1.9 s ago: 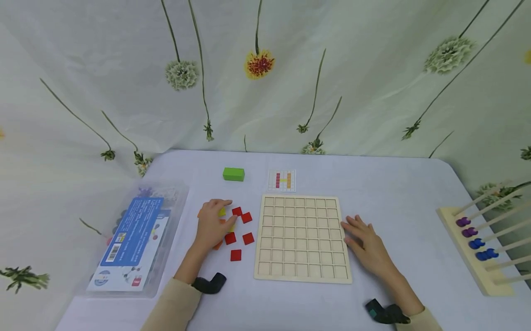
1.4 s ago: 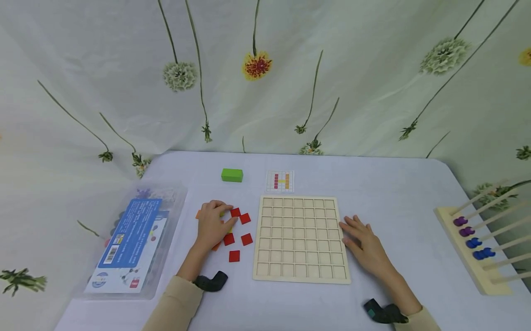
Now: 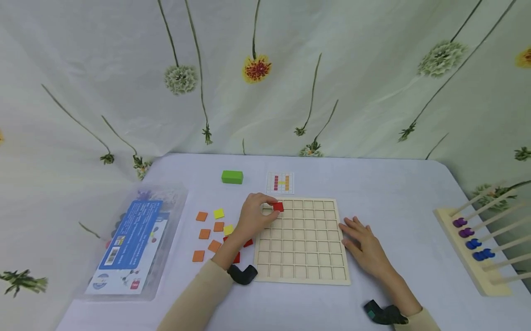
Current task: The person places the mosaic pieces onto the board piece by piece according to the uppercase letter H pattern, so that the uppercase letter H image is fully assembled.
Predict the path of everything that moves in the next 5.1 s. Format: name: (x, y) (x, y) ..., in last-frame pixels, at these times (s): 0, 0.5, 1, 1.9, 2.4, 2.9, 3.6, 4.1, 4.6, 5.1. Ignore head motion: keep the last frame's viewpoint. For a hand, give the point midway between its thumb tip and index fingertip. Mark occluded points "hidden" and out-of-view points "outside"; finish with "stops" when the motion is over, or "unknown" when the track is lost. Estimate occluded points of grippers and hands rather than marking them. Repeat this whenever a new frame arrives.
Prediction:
red square tile: (278, 207) (288, 212) stops
red square tile: (245, 220) (245, 220) (245, 220) (245, 220) (245, 220) (245, 220) (245, 220) (245, 220) (243, 217) (263, 214)
left hand: (267, 206) (277, 211) (278, 211) (229, 211) (231, 214) (232, 217) (234, 219) (234, 220) (233, 217) (253, 213)

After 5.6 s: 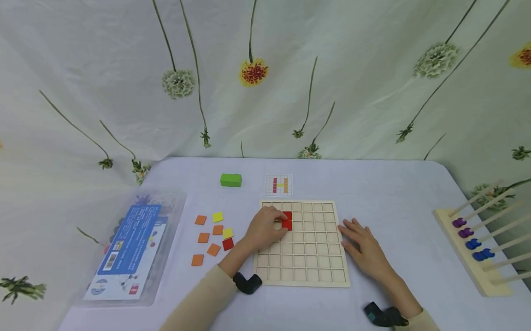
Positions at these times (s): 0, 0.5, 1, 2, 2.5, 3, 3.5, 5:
red square tile: (246, 244) (246, 244) (246, 244) (246, 244) (246, 244) (246, 244) (246, 244) (281, 233)
left hand: (276, 224) (276, 224) (276, 224) (228, 233) (232, 242) (235, 243) (235, 244) (271, 233)

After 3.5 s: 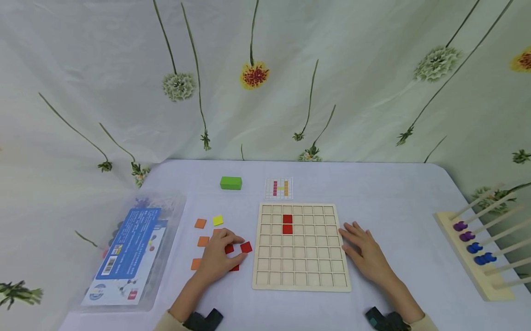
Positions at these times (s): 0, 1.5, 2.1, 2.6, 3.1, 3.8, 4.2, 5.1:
red square tile: (246, 247) (282, 237) (288, 239) stops
left hand: (235, 247) (272, 236) (278, 239) (273, 238) (222, 244) (217, 250) stops

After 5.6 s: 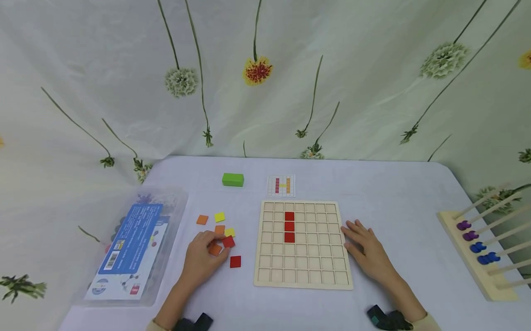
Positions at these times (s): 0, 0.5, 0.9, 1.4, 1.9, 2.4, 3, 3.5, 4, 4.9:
red square tile: (229, 242) (258, 239) (283, 246) (289, 249) stops
left hand: (218, 242) (246, 240) (272, 246) (279, 248) (278, 249) (235, 252) (226, 261) stops

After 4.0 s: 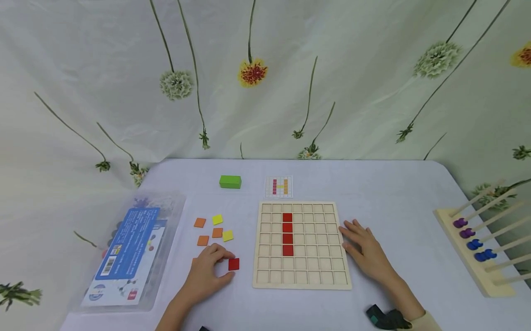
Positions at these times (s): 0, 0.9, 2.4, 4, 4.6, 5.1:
red square tile: (233, 264) (233, 262) (287, 261) stops
left hand: (224, 265) (223, 263) (276, 261) (207, 217) stops

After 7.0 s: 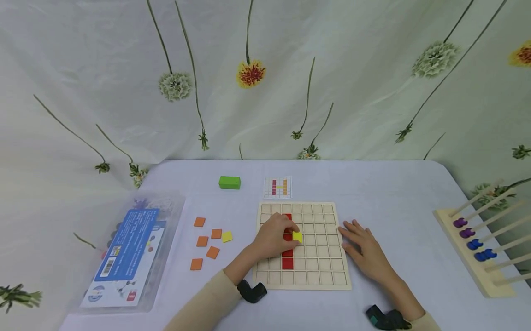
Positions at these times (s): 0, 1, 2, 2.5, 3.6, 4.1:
yellow square tile: (227, 236) (227, 236) (227, 236) (227, 236) (228, 232) (264, 229)
left hand: (288, 237) (276, 233) (215, 235) (216, 237) (219, 234) (255, 229)

